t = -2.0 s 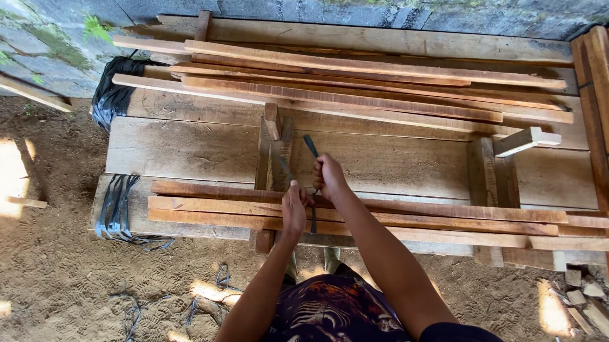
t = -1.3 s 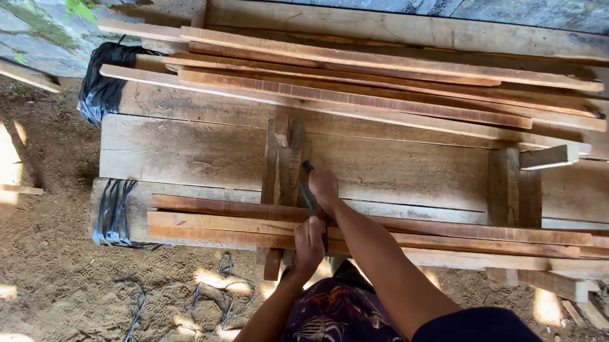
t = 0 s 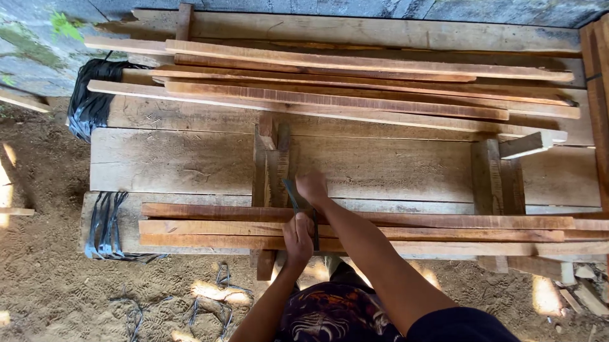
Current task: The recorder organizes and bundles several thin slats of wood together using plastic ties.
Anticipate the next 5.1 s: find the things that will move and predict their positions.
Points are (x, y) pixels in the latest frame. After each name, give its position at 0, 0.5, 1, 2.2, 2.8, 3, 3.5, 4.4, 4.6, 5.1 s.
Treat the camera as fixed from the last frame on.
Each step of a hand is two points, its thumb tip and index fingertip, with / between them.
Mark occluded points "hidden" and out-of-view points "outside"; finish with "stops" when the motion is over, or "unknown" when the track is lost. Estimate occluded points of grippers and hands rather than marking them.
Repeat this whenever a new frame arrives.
bundle of thin wooden slats: (373, 233) (374, 233) (376, 237) (370, 235) (367, 235) (369, 238) (375, 244) (377, 249) stops
black plastic tie: (313, 213) (312, 213) (314, 210) (307, 211) (307, 213) (308, 214) (313, 218) (315, 229) stops
left hand: (297, 213)/(310, 233) (306, 213)/(315, 235) (304, 216)/(314, 238) (293, 212)/(307, 232) (301, 213)/(311, 234) (304, 212)/(313, 235) (292, 212)/(304, 231) (310, 220)/(308, 223) (312, 216)/(316, 222) (325, 228)/(315, 226)
right hand: (298, 170)/(301, 181) (299, 175)/(306, 185) (304, 170)/(309, 183) (302, 170)/(307, 181) (300, 175)/(300, 181) (297, 175)/(298, 181) (333, 182)/(327, 189) (330, 221)/(324, 220) (338, 226)/(329, 243) (315, 213)/(315, 231)

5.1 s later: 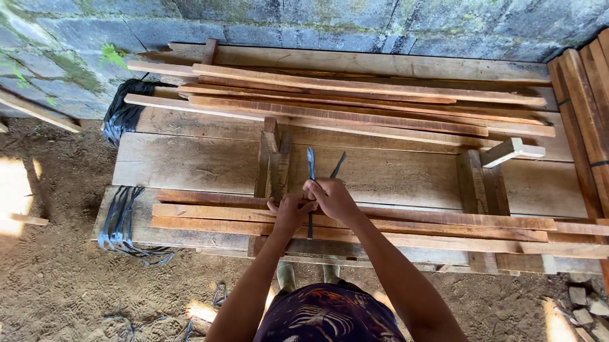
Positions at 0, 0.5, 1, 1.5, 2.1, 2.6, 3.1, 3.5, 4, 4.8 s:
left hand: (319, 205)/(311, 205) (311, 195)/(309, 198) (307, 200)/(307, 198) (305, 203)/(300, 205) (304, 200)/(303, 200) (311, 205)/(307, 203) (305, 210)/(305, 218) (308, 218)/(304, 227) (309, 222)/(303, 228) (253, 192)/(248, 206)
right hand: (309, 180)/(309, 198) (315, 208)/(313, 191) (309, 206)/(305, 199) (308, 203)/(309, 201) (310, 194)/(312, 203) (311, 195)/(311, 201) (300, 188)/(310, 194) (302, 179)/(309, 185) (307, 180)/(310, 184) (334, 195)/(347, 213)

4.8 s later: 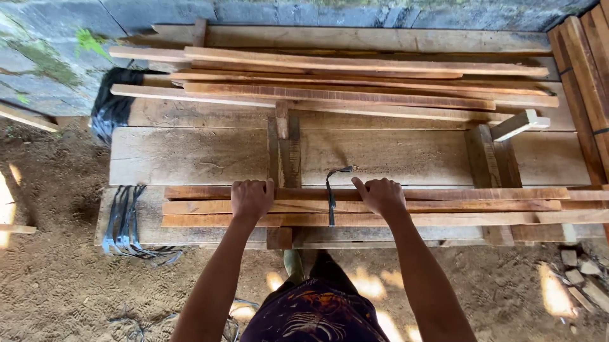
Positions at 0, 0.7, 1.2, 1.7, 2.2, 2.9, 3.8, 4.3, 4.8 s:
black plastic tie: hidden hidden hidden hidden hidden (106, 208) (207, 177) (385, 196) (397, 178)
left hand: (268, 181)/(263, 197) (263, 182)/(260, 187) (265, 208)/(262, 188) (155, 217)/(148, 211) (127, 220)/(123, 216) (107, 210)/(107, 210) (207, 189)/(202, 169) (389, 200)/(384, 183) (378, 163)/(386, 158)
right hand: (353, 180)/(365, 196) (354, 180)/(362, 190) (346, 187)/(360, 184) (334, 187)/(340, 185) (334, 190)/(337, 186) (331, 190)/(336, 186) (341, 194)/(338, 188) (386, 246)/(382, 236) (461, 200)/(455, 194)

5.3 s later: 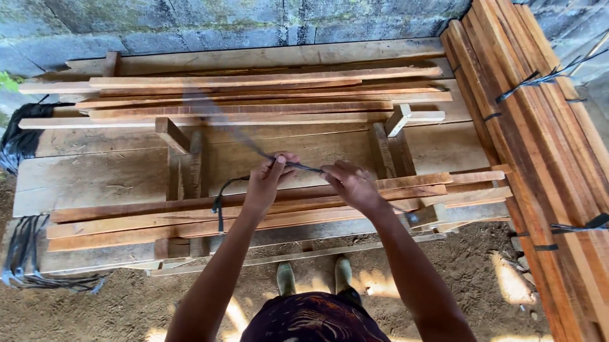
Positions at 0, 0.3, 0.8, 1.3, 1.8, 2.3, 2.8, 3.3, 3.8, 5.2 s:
black plastic tie: (301, 167) (376, 174) (380, 177) (375, 169) (369, 170) (367, 172) (321, 187) (363, 178) (378, 220) (385, 175)
left hand: (282, 157)/(291, 154) (321, 188)/(313, 178) (352, 209)/(335, 188) (350, 202)/(342, 187) (350, 245)/(350, 237) (361, 221)/(355, 218) (357, 220)/(353, 219) (360, 231)/(371, 220) (373, 237)/(375, 230) (380, 194)/(388, 187)
right hand: (325, 177)/(322, 172) (374, 176)/(374, 174) (377, 176)/(377, 175) (374, 172)/(375, 175) (369, 173)/(366, 173) (371, 172)/(369, 173) (363, 176)/(366, 183) (363, 169)/(360, 167) (392, 192)/(386, 188) (395, 151)/(388, 160)

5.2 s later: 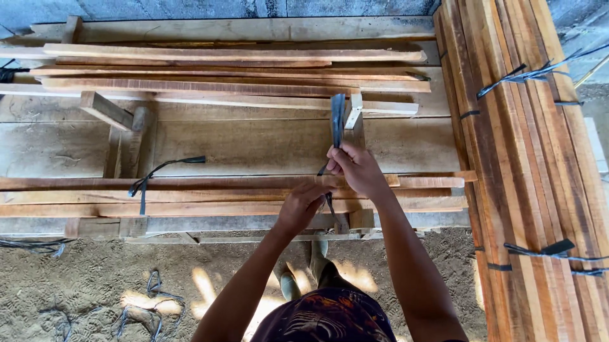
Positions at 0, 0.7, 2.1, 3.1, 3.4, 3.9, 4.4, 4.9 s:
left hand: (322, 196)/(331, 189) (323, 174)/(323, 171) (336, 159)/(328, 156) (329, 168)/(333, 170) (328, 168)/(332, 171) (324, 158)/(330, 162) (298, 165)/(302, 170) (315, 149)/(322, 151)
right hand: (336, 151)/(329, 160) (335, 142)/(332, 152) (342, 157)/(333, 151) (341, 159)/(336, 158) (348, 171)/(337, 165) (345, 168)/(330, 164) (359, 166)/(355, 160) (338, 137)/(334, 143)

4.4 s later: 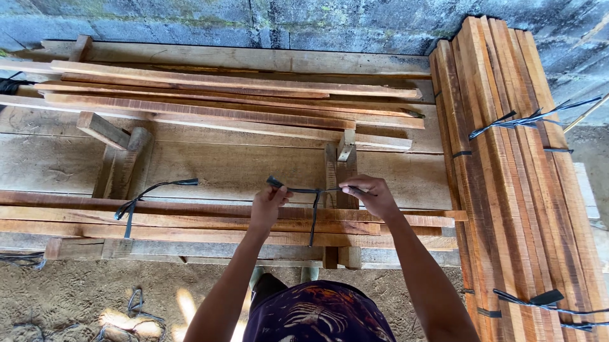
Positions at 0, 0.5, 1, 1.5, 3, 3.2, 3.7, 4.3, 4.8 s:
bundle of thin wooden slats: (219, 221) (219, 221) (219, 221) (229, 206) (236, 208) stops
left hand: (284, 186)/(288, 191) (300, 173)/(307, 175) (298, 195)/(302, 204) (309, 207)/(314, 216) (310, 184)/(319, 189) (311, 184)/(318, 190) (308, 192)/(319, 206) (316, 200)/(324, 217) (317, 191)/(324, 210)
right hand: (343, 191)/(340, 185) (325, 162)/(321, 166) (320, 162)/(320, 167) (301, 162)/(311, 176) (327, 162)/(333, 175) (325, 165)/(331, 179) (324, 159)/(327, 167) (312, 171)/(314, 174) (320, 164)/(319, 173)

